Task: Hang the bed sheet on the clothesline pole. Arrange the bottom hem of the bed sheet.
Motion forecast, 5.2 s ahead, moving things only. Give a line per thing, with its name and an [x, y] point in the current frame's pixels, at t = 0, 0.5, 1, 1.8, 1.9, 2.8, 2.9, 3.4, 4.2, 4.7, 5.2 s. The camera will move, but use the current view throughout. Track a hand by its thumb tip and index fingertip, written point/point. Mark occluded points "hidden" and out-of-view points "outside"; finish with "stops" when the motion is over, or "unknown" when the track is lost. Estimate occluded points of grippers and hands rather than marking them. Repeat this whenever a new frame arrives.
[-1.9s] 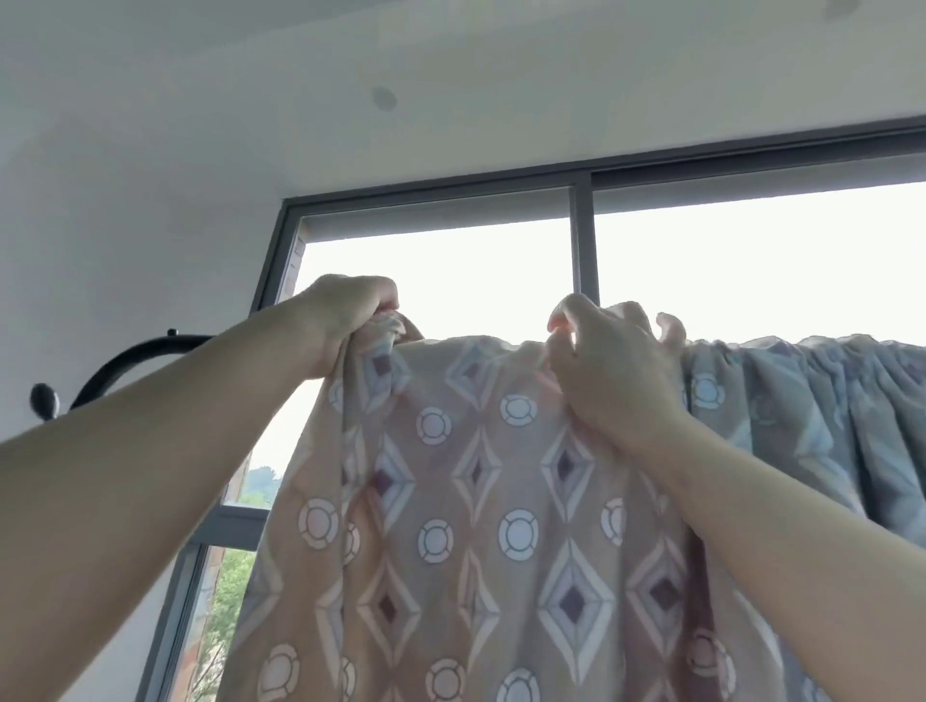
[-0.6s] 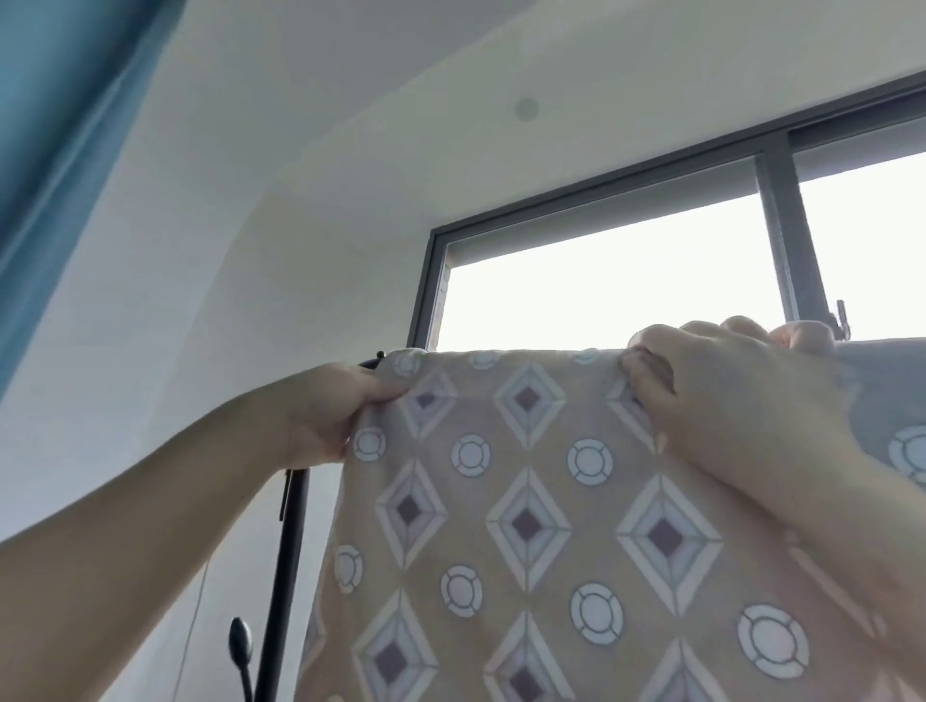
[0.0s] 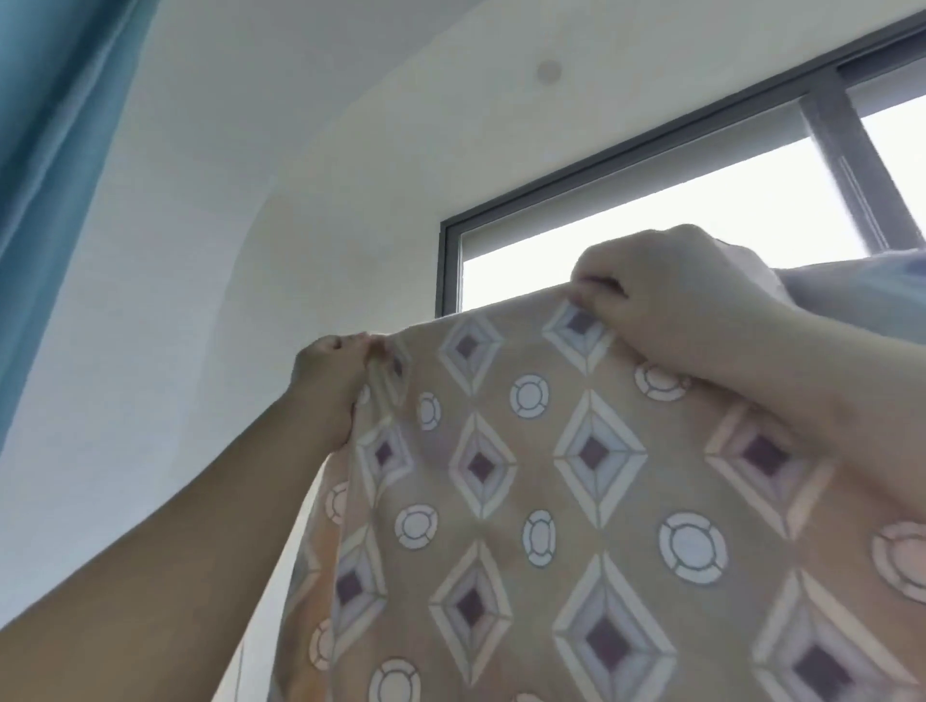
beige diamond-patterned bed sheet: [593, 514] [571, 548] [566, 545] [600, 548] [603, 547] [617, 541] [638, 548] [843, 597] hidden hidden hidden
left hand: [375, 325]/[382, 349] [385, 334]/[376, 340] [392, 344]/[400, 370] [390, 362]/[403, 380] [398, 352]/[406, 342] [395, 349]/[404, 364] [428, 340]/[437, 343] [747, 304]/[746, 297] unknown
right hand: [578, 258]/[587, 293] [579, 303]/[609, 331] [614, 293]/[630, 310] [629, 273]/[617, 281] [641, 266]/[606, 270] [527, 270]/[528, 293] [554, 261]/[559, 281] [854, 250]/[844, 262] unknown

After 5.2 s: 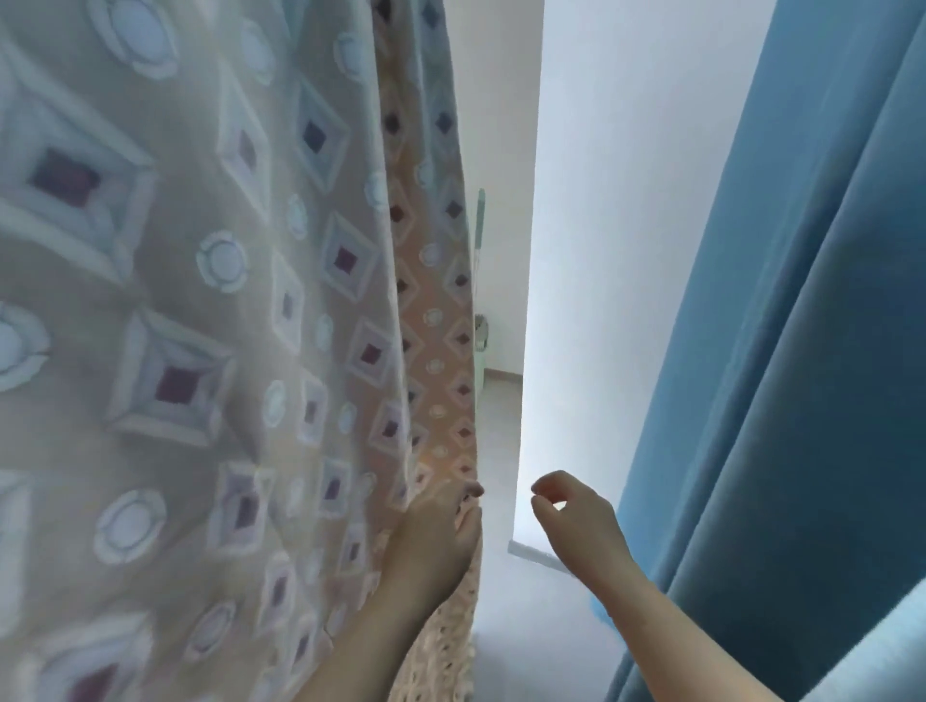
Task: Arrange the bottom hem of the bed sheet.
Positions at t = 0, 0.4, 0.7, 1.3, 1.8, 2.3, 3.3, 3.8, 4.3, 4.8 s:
left hand: [480, 493]/[490, 474] [532, 416]/[533, 408] [509, 392]/[501, 378] [446, 376]/[436, 370] [381, 380]/[369, 379] [320, 399]/[307, 406] [317, 445]/[304, 462] [356, 491]/[345, 513] [347, 506]/[348, 532] [410, 504]/[432, 506]
right hand: [539, 492]/[525, 482] [560, 422]/[549, 423] [531, 400]/[523, 403] [480, 370]/[471, 373] [406, 377]/[396, 383] [336, 398]/[328, 407] [300, 429]/[293, 447] [323, 485]/[321, 506] [280, 521]/[285, 542] [342, 544]/[354, 553]

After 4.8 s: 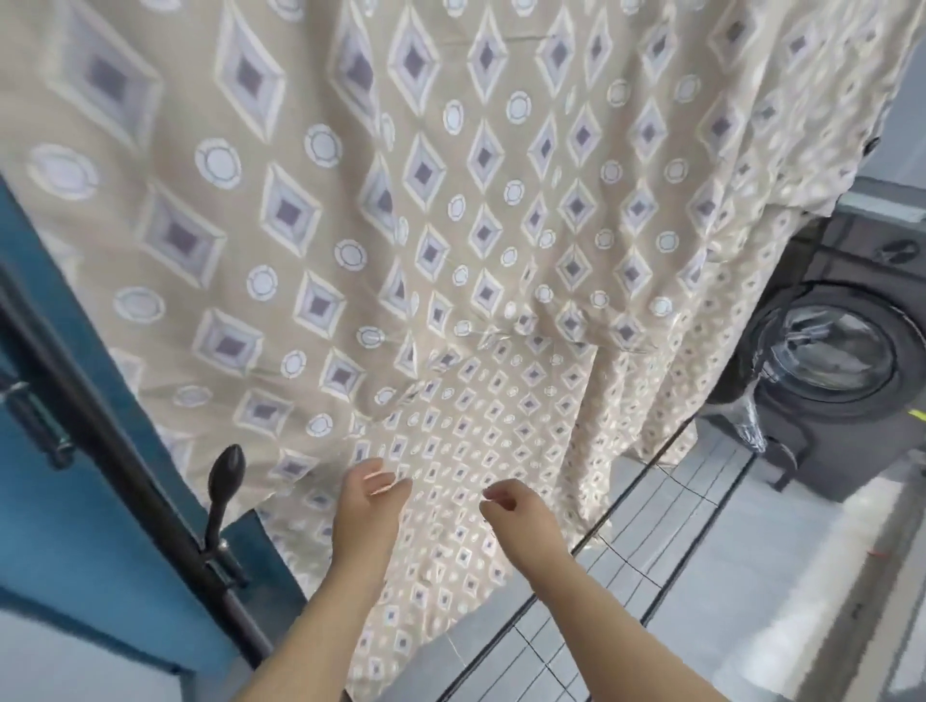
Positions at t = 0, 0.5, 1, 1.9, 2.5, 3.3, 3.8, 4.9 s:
beige diamond-patterned bed sheet: [449, 246] [449, 246] [413, 263] [395, 307] [409, 350] [391, 392] [384, 423] [420, 395]
left hand: [406, 481]/[389, 460] [336, 378]/[337, 386] [314, 417]/[328, 418] [322, 456]/[340, 467] [332, 489]/[345, 500] [343, 534]/[336, 549] [339, 556]/[335, 563] [415, 553]/[396, 570]
right hand: [488, 501]/[479, 492] [494, 405]/[488, 403] [487, 314]/[468, 323] [477, 364]/[471, 372] [483, 416]/[483, 433] [472, 456]/[470, 473] [457, 471]/[453, 486] [489, 503]/[489, 512]

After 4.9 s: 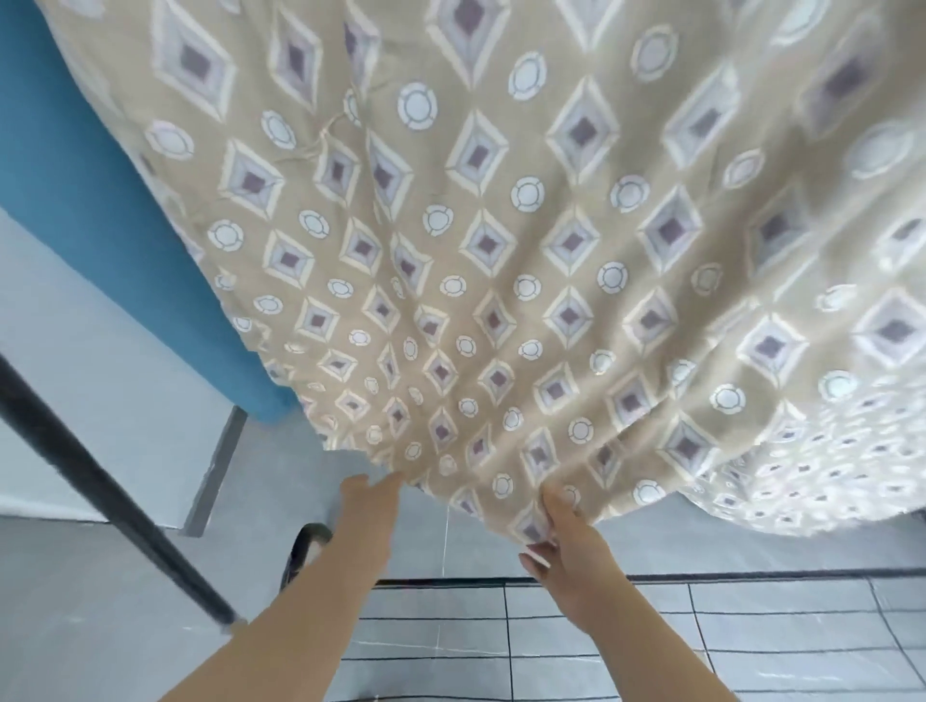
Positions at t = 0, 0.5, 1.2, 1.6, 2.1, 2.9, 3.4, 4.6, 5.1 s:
beige diamond-patterned bed sheet: [535, 253] [583, 244] [674, 223] [684, 186] [845, 161] outside [897, 297] [845, 329] outside
left hand: [401, 466]/[375, 465] [473, 471]/[459, 447] [544, 495]/[542, 512] [558, 487]/[549, 486] [794, 453]/[792, 446] [897, 431]/[821, 453] [808, 459]/[797, 451] [748, 512]/[745, 502] [806, 514]/[812, 525]
right hand: [537, 487]/[527, 498] [565, 571]/[557, 588] [627, 624]/[612, 608] [748, 533]/[745, 534] outside outside outside [924, 543]/[887, 517] outside

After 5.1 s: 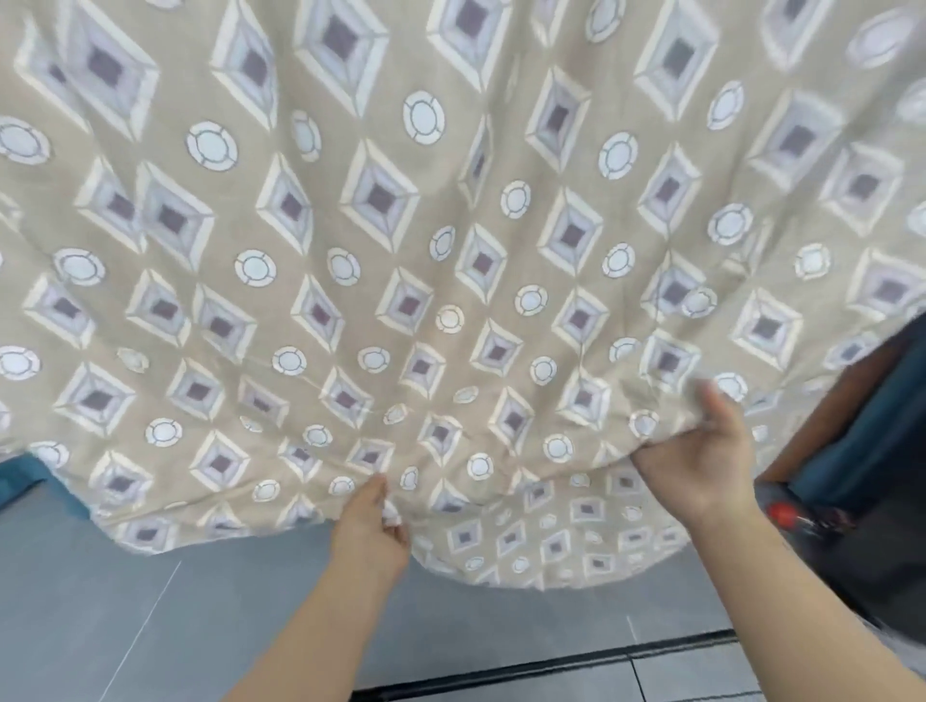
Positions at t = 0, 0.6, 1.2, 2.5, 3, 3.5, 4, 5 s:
beige diamond-patterned bed sheet: [463, 261] [499, 263] [543, 260] [549, 273] [553, 249] [558, 248] [603, 260] [561, 273]
left hand: [393, 468]/[389, 474] [592, 450]/[575, 443] [463, 419]/[459, 432] [554, 421]/[552, 447] [479, 376]/[460, 399] [585, 436]/[581, 427] [559, 424]/[548, 410] [526, 468]/[521, 459]
right hand: [686, 376]/[648, 352] [651, 437]/[636, 453] [792, 360]/[783, 361] [658, 460]/[654, 450] [742, 401]/[721, 389] [638, 439]/[621, 421] [777, 465]/[771, 454] [618, 458]/[610, 455]

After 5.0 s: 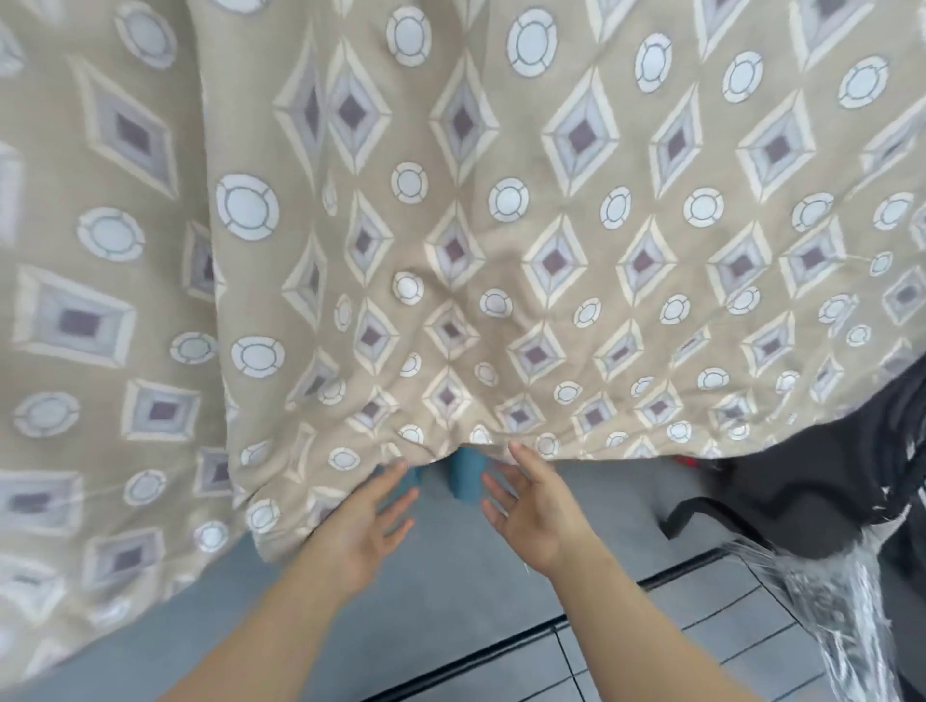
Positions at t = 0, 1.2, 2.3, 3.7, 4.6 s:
beige diamond-patterned bed sheet: [434, 246] [314, 267] [287, 280] [155, 256] outside
left hand: [409, 466]/[407, 456] [235, 481]/[243, 474] [210, 462]/[226, 456] [124, 453]/[99, 448] unknown
right hand: [503, 440]/[501, 436] [429, 477]/[422, 477] [406, 474]/[391, 460] [269, 441]/[238, 460] unknown

